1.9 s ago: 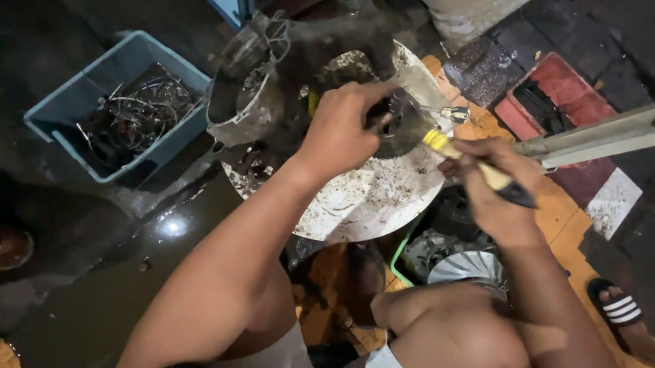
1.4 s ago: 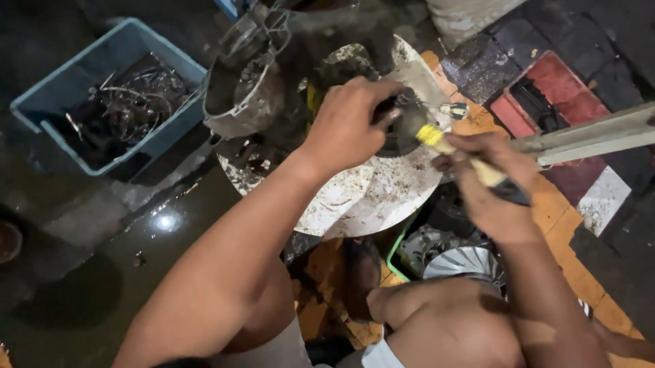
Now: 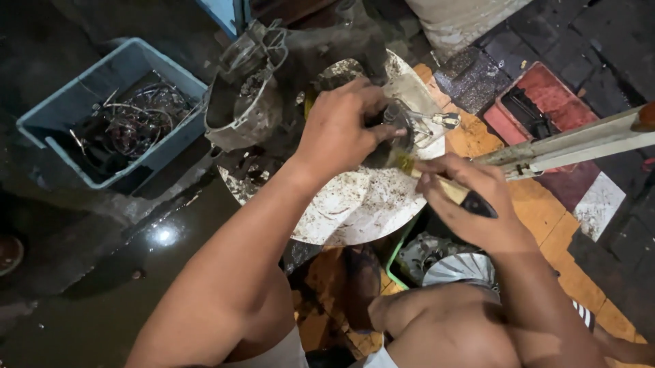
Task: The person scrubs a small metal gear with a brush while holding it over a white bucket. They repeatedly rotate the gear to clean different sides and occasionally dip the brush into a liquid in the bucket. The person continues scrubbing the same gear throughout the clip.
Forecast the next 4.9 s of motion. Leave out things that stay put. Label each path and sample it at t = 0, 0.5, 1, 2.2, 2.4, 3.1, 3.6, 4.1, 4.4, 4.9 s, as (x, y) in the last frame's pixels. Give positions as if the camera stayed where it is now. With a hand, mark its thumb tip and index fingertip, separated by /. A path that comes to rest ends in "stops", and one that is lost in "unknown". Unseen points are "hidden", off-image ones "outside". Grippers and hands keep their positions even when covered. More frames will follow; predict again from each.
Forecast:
metal gear on a crankshaft: (387, 135) (375, 131) (329, 102) (326, 99) (324, 98) (323, 105) (326, 102) stops
paintbrush with yellow band and black-tipped handle: (441, 182) (431, 183) (410, 172) (403, 148) (400, 151) (370, 171) (385, 153) (397, 147) (374, 156) (375, 161)
left hand: (398, 135)/(383, 113) (391, 114)/(388, 111) (303, 61)/(313, 80) (297, 60)/(306, 76) (297, 60)/(308, 74) (302, 78)/(309, 79) (299, 68)/(306, 66) (298, 63)/(306, 59) (307, 68)/(305, 59) (292, 94)/(303, 59)
right hand: (424, 176)/(421, 170) (420, 185)/(415, 172) (374, 181)/(376, 170) (372, 170)/(370, 155) (373, 173)/(370, 165) (374, 172)/(380, 187) (371, 174)/(381, 153) (382, 167)/(378, 146) (380, 157)/(365, 167) (381, 166)/(375, 177)

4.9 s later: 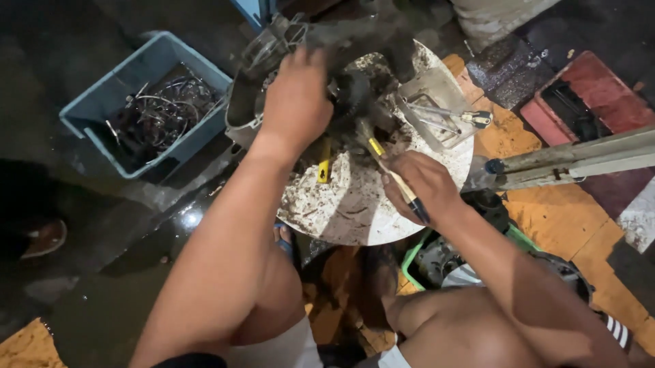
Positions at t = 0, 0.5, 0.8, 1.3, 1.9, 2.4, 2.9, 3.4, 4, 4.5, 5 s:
paintbrush with yellow band and black-tipped handle: (390, 169) (409, 180) (399, 174) (389, 165) (389, 165) (389, 165) (389, 165) (404, 180) (396, 164) (381, 158) (378, 158)
left hand: (309, 92)/(321, 56) (308, 98)/(335, 72) (304, 89)/(329, 71) (303, 72)/(320, 60) (321, 84)/(313, 70) (320, 78)/(299, 85) (304, 70)/(296, 81) (315, 76)/(308, 73) (301, 75)/(314, 63) (304, 75)/(313, 65) (297, 81)/(317, 59)
right hand: (400, 168)/(393, 178) (401, 179)/(401, 184) (401, 161)/(411, 183) (364, 151)/(375, 146) (369, 151)/(379, 159) (364, 145)/(371, 133) (377, 139)/(378, 124) (412, 181)/(399, 168) (413, 170)/(409, 151) (410, 170)/(402, 164) (415, 178)/(401, 170)

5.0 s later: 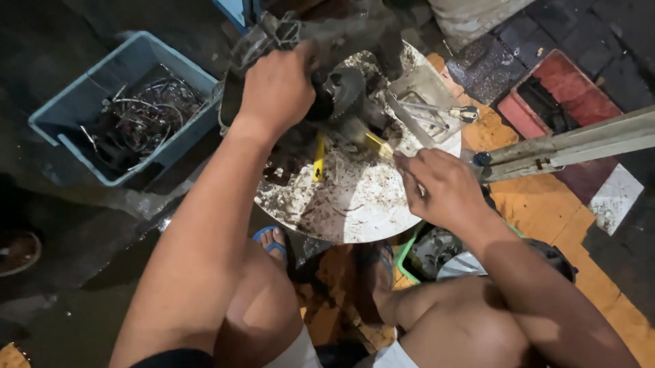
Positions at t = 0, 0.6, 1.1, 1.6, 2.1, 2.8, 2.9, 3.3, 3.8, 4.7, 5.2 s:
paintbrush with yellow band and black-tipped handle: (389, 152) (413, 136) (404, 135) (394, 155) (396, 161) (372, 163) (364, 152) (362, 155) (356, 164) (345, 89) (343, 101)
left hand: (293, 80)/(312, 58) (302, 71)/(308, 67) (301, 74)/(314, 59) (297, 75)/(311, 59) (301, 74)/(310, 64) (303, 65)/(311, 61) (300, 66)/(315, 58) (305, 61)/(312, 65) (307, 63)/(315, 61) (302, 67)/(312, 71) (301, 66)/(311, 70)
right hand: (413, 173)/(400, 165) (418, 153)/(417, 141) (408, 152)/(405, 141) (407, 166)/(398, 158) (416, 173)/(406, 166) (400, 177)/(386, 163) (393, 173)/(377, 159) (389, 176)/(376, 166) (385, 172)/(382, 158) (370, 106)/(368, 98) (366, 111)/(369, 102)

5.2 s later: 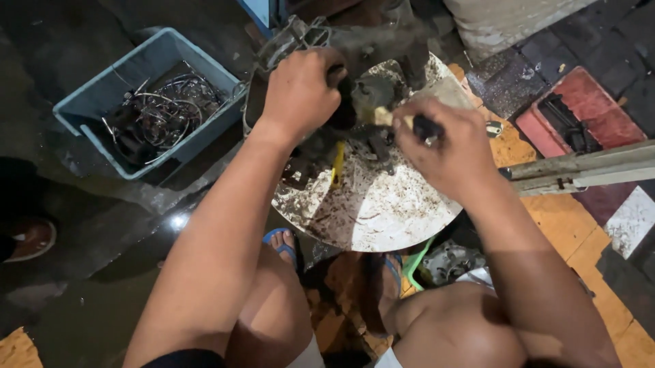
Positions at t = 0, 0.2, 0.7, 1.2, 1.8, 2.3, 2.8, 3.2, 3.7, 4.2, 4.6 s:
paintbrush with yellow band and black-tipped handle: (396, 120) (392, 110) (401, 101) (410, 86) (403, 91) (393, 109) (405, 101) (428, 148) (435, 157) (415, 90) (416, 96)
right hand: (397, 124)/(401, 115) (397, 111)/(398, 106) (401, 101)/(405, 101) (412, 90)/(415, 86) (401, 102)/(400, 96) (389, 119)/(390, 107) (402, 114)/(403, 105) (406, 236)/(417, 198) (376, 162)/(406, 184) (421, 94)/(419, 82) (415, 107)/(417, 94)

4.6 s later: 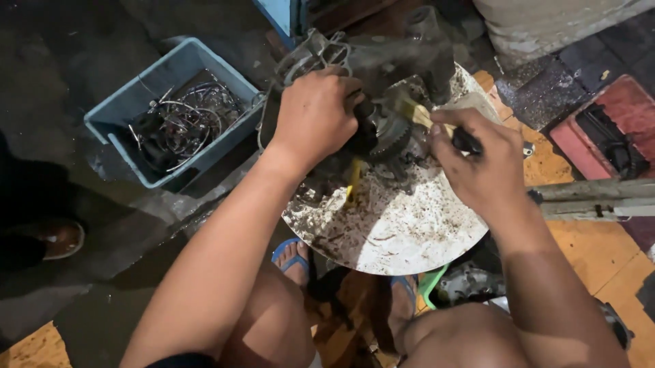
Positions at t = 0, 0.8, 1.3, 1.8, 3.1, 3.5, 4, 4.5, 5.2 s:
paintbrush with yellow band and black-tipped handle: (433, 123) (426, 127) (421, 84) (415, 124) (396, 199) (413, 202) (422, 203) (430, 192) (425, 199)
left hand: (352, 94)/(351, 109) (349, 98)/(352, 104) (351, 97)/(355, 95) (342, 97)/(350, 99) (350, 108)/(348, 101) (352, 101)/(357, 93) (351, 105)/(358, 87) (354, 102)/(356, 85) (348, 101)/(359, 84)
right hand: (431, 134)/(433, 121) (423, 135)/(425, 128) (411, 92)/(410, 87) (412, 136)/(416, 127) (401, 220)/(401, 213) (418, 225)/(417, 219) (424, 226)/(426, 222) (436, 211)/(434, 205) (425, 214)/(429, 208)

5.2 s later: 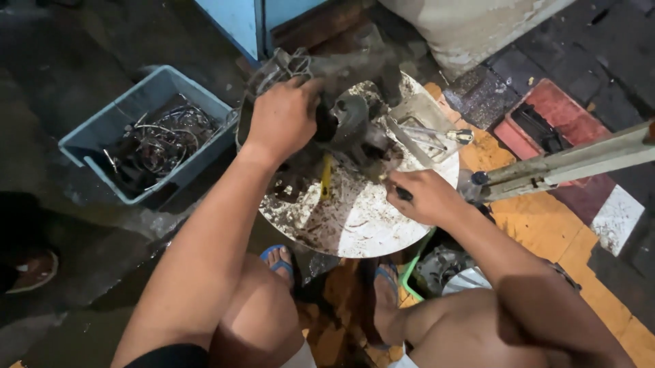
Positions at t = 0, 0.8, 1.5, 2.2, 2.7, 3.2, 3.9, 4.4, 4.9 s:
paintbrush with yellow band and black-tipped handle: (387, 180) (393, 179) (399, 172) (408, 164) (399, 165) (405, 162) (398, 164) (379, 123) (363, 118)
left hand: (311, 99)/(319, 86) (309, 98)/(319, 82) (314, 95)/(320, 83) (332, 89)/(329, 89) (318, 85)/(320, 87) (310, 91)/(322, 87) (317, 102)/(318, 84) (318, 98)/(319, 86) (303, 91)/(316, 89)
right hand: (389, 193)/(392, 188) (393, 188)/(390, 177) (397, 179)/(393, 172) (411, 170)/(405, 163) (402, 177)/(398, 163) (410, 171)/(407, 161) (411, 170)/(402, 166) (375, 128)/(376, 120) (366, 125)/(364, 117)

